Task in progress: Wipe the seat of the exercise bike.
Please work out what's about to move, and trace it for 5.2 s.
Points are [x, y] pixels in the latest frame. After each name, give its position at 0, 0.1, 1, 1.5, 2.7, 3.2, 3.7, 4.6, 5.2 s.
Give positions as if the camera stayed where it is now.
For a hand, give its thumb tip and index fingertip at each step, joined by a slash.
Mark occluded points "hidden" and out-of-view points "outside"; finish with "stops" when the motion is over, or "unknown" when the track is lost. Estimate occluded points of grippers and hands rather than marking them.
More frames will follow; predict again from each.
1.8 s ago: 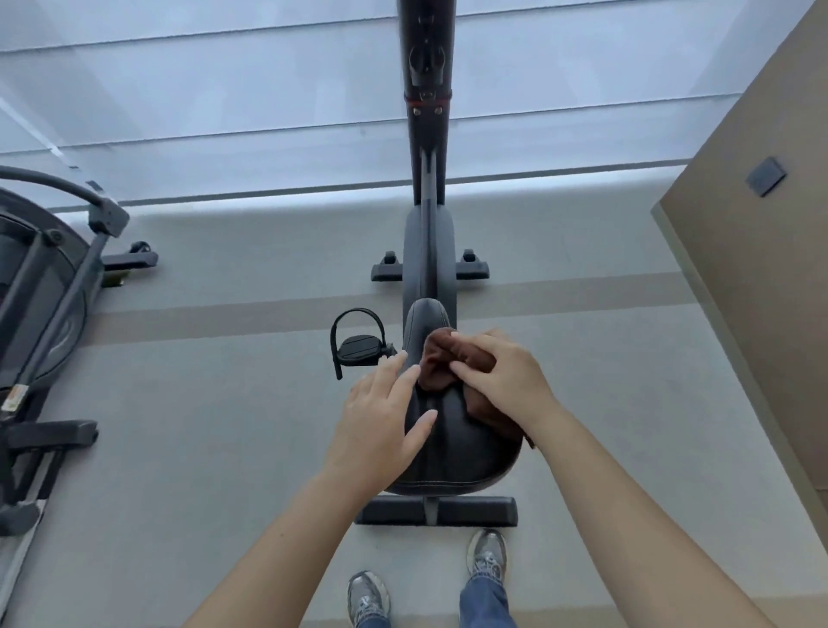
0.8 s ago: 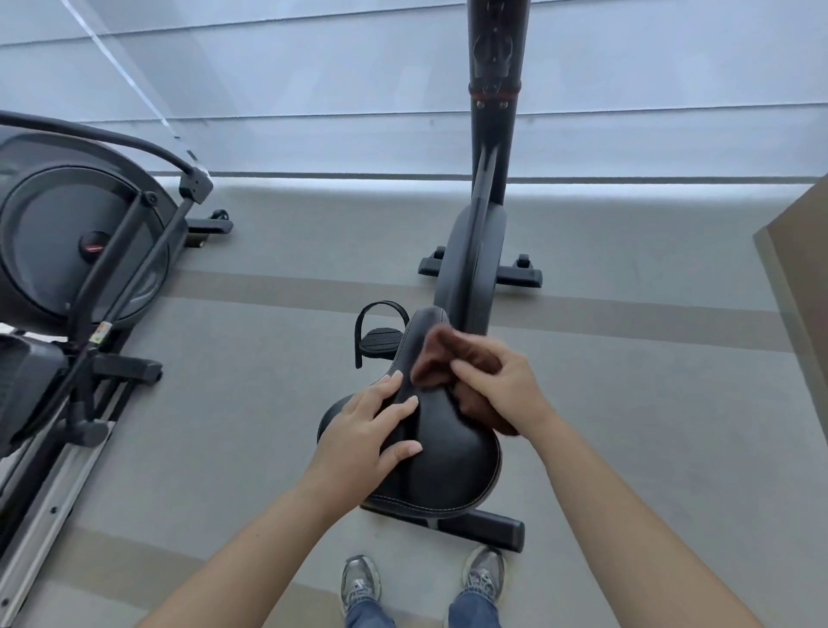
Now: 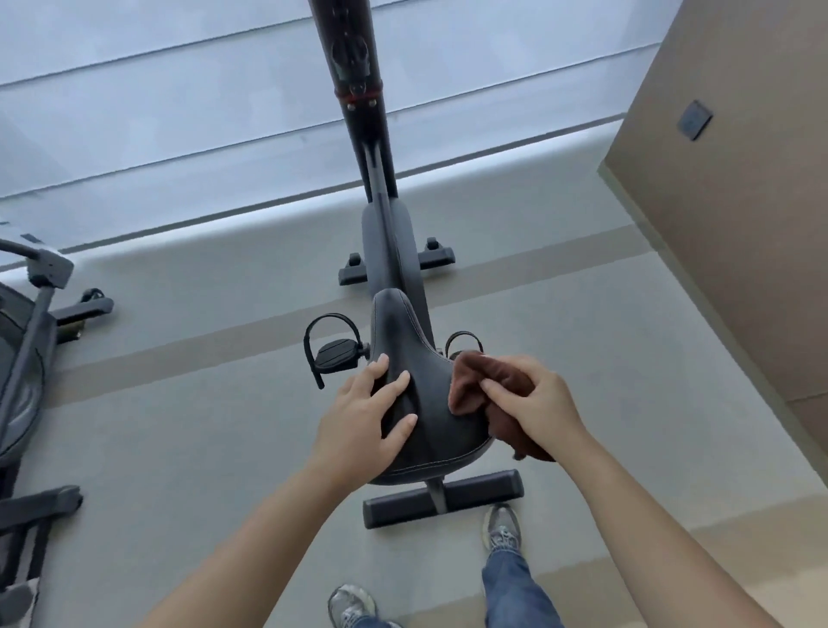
brown rag: [492, 392] [491, 380] [472, 439] [410, 466] [396, 453] [410, 391] [371, 323] [353, 366] [390, 415]
left hand: [414, 409]/[408, 365] [413, 411]/[408, 362] [401, 429]/[424, 388] [379, 420]/[415, 387] [362, 354]/[393, 345] [354, 330]/[379, 319] [323, 273]/[345, 258] [337, 309]/[364, 299] [356, 342]/[384, 339]
right hand: [480, 380]/[476, 360] [477, 363]/[475, 350] [477, 430]/[499, 415] [418, 462]/[435, 457] [408, 455]/[432, 465] [413, 376]/[436, 383] [351, 332]/[370, 305] [355, 352]/[366, 357] [401, 415]/[425, 424]

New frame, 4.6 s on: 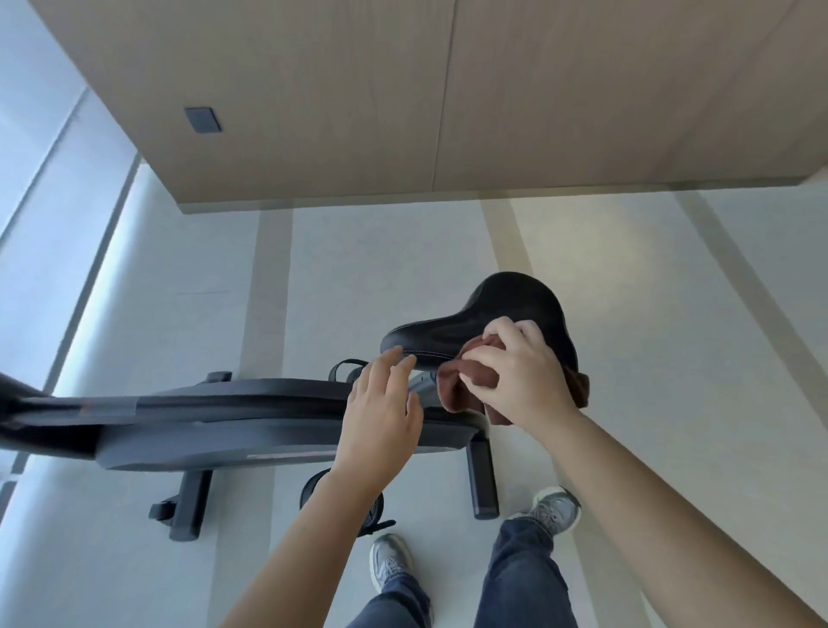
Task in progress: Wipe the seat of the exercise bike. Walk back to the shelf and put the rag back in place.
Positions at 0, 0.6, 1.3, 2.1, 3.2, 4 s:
brown rag: [481, 379] [533, 346] [778, 385] outside outside outside
left hand: [407, 397]/[406, 360] [461, 369]/[468, 335] [697, 357]/[712, 324] outside outside outside
right hand: [465, 377]/[473, 365] [539, 331]/[545, 313] [768, 378]/[793, 359] outside outside outside

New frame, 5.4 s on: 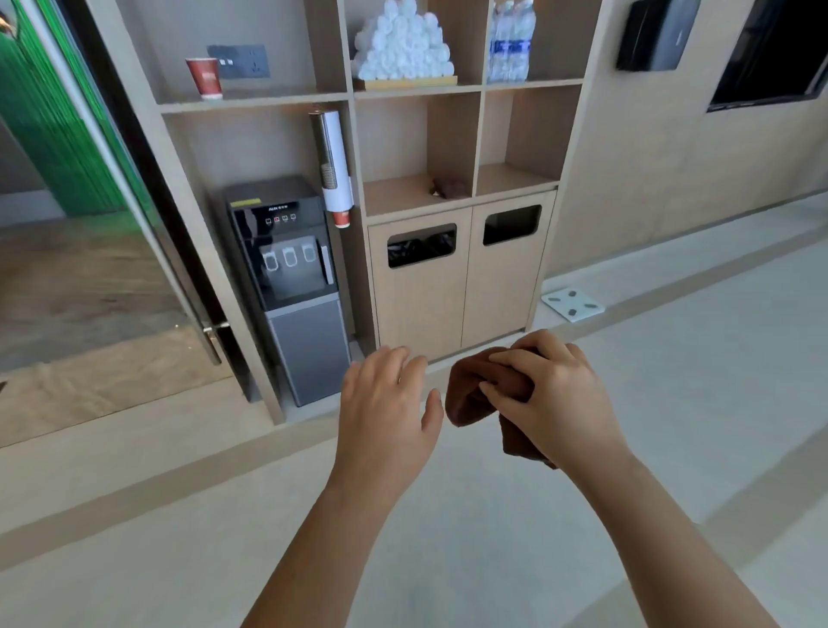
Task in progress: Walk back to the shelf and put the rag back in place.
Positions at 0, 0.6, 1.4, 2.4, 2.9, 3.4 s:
brown rag: [495, 390] [414, 191] [305, 96] [302, 70] [321, 72] [321, 72]
left hand: [431, 390]/[420, 362] [376, 220]/[366, 208] [289, 115]/[285, 104] [285, 74]/[279, 63] stops
right hand: [488, 387]/[488, 359] [409, 201]/[407, 191] [308, 104]/[309, 95] [303, 75]/[307, 66] [286, 81]/[289, 79] [294, 81]/[293, 77]

